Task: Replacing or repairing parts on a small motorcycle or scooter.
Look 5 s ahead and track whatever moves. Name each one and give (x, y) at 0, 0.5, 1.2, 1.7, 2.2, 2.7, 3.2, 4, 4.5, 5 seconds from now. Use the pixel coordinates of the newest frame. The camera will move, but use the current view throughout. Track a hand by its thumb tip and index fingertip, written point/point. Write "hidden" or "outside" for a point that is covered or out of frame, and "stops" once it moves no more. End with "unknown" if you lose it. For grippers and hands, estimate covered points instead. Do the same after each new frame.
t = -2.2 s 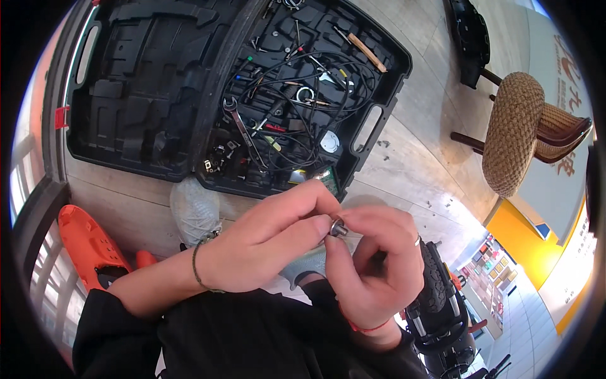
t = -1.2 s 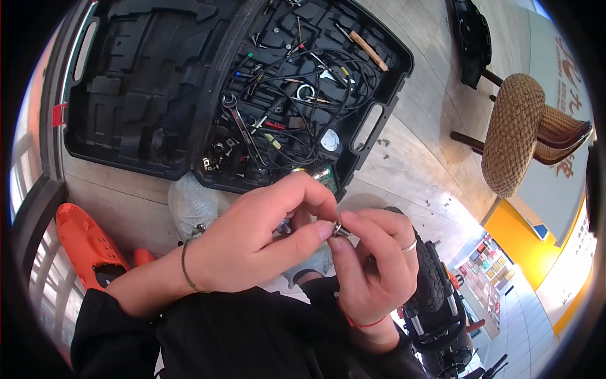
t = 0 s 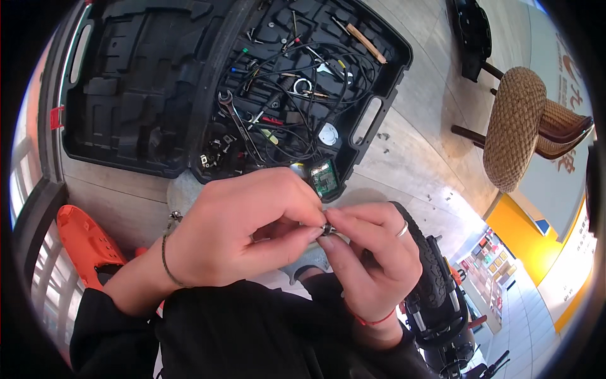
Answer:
silver bolt with washer: (328, 229) (326, 227) (334, 231) (321, 225) (309, 220) (297, 214) (291, 183) (285, 184) (285, 183) (288, 208)
left hand: (302, 235)/(312, 225) (302, 235)/(308, 217) (293, 229)/(323, 220) (299, 249)/(295, 243) (270, 250)/(263, 248) (254, 134)/(253, 133) (217, 110)/(236, 101) (257, 150)/(273, 150) (277, 200)/(283, 173) (274, 218)/(290, 193)
right hand: (323, 240)/(332, 214) (322, 237)/(330, 213) (317, 245)/(322, 213) (323, 258)/(307, 250) (300, 263)/(283, 244) (292, 234)/(297, 205) (284, 193)/(286, 174) (283, 193)/(282, 176) (290, 195)/(293, 175) (292, 219)/(304, 202)

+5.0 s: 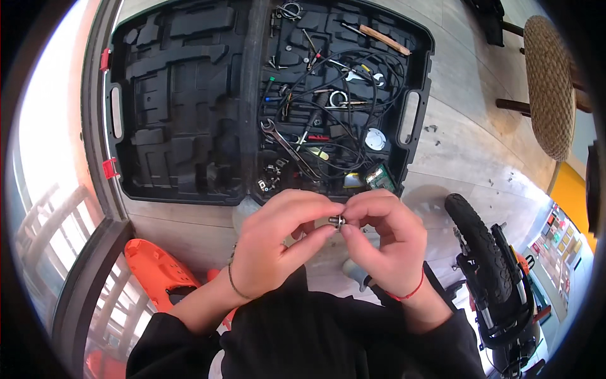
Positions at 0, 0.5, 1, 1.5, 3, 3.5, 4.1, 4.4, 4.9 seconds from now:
silver bolt with washer: (337, 221) (331, 227) (327, 237) hidden (324, 195) (327, 192) (331, 189) hidden hidden
left hand: (326, 232)/(336, 207) (322, 235)/(331, 214) (338, 247)/(323, 226) (334, 259)/(305, 244) (320, 183)/(313, 199) (324, 180)/(317, 190) (325, 172)/(322, 188) (303, 128)/(302, 124) (246, 103)/(237, 104)
right hand: (342, 230)/(350, 214) (343, 237)/(348, 227) (332, 250)/(337, 234) (329, 254)/(327, 240) (322, 206)/(330, 200) (328, 180)/(324, 196) (334, 174)/(325, 199) (351, 134)/(337, 137) (280, 53)/(284, 41)

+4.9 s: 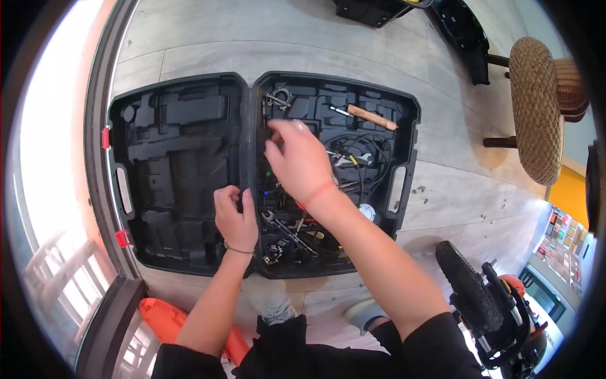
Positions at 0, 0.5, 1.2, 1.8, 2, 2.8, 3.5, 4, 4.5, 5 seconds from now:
green circuit board: (371, 253) (371, 253) (371, 253) (371, 253) (371, 253) (371, 253) (348, 236) (341, 221) (341, 227) (341, 227)
left hand: (245, 191)/(236, 191) (249, 197)/(238, 195) (248, 195)/(238, 194) (248, 196)/(237, 194) (256, 193)/(246, 191) (229, 192)/(226, 187) (257, 192)/(260, 187) (253, 177)/(256, 166) (258, 172)/(256, 148) (272, 235)/(273, 223)
right hand: (272, 146)/(274, 131) (301, 152)/(296, 148) (303, 173)/(299, 162) (284, 169)/(278, 152) (321, 172)/(317, 155) (378, 234)/(384, 216) (339, 252)/(364, 220) (332, 239)/(357, 211) (373, 263)/(385, 250) (350, 248)/(363, 238)

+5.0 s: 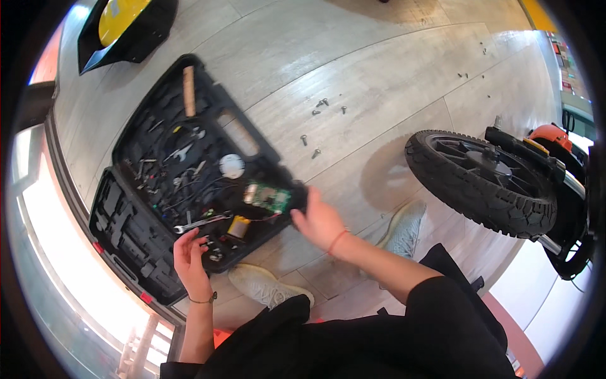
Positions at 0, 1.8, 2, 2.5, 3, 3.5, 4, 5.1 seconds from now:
black plastic tool case: (185, 185) (185, 185) (185, 185) (185, 185) (185, 185) (185, 185) (185, 185) (168, 200)
left hand: (193, 243)/(192, 233) (288, 244)/(290, 233) (299, 239)/(302, 228) (293, 234)/(294, 227) (299, 239)/(297, 233) (306, 244)/(311, 236) (285, 253)/(281, 241) (175, 287)/(171, 270)
right hand: (294, 212)/(309, 191) (365, 225)/(363, 225) (354, 228)/(355, 232) (344, 227)/(341, 225) (352, 239)/(357, 232) (333, 233)/(336, 230) (311, 210)/(314, 196) (296, 169)/(292, 145)

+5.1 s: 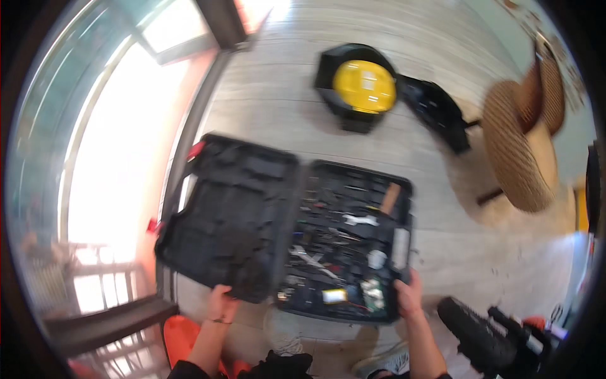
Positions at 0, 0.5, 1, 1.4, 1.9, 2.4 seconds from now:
black plastic tool case: (289, 232) (293, 183) (249, 106) (340, 138) (260, 244) (239, 235)
left hand: (226, 288)/(230, 273) (223, 262)/(220, 236) (208, 310)/(224, 224) (244, 308)/(252, 239) (207, 302)/(215, 290) (189, 279)/(195, 269)
right hand: (394, 282)/(398, 268) (408, 278)/(410, 260) (240, 238)/(282, 230) (458, 277)/(470, 257) (364, 292)/(367, 279) (315, 276)/(320, 267)

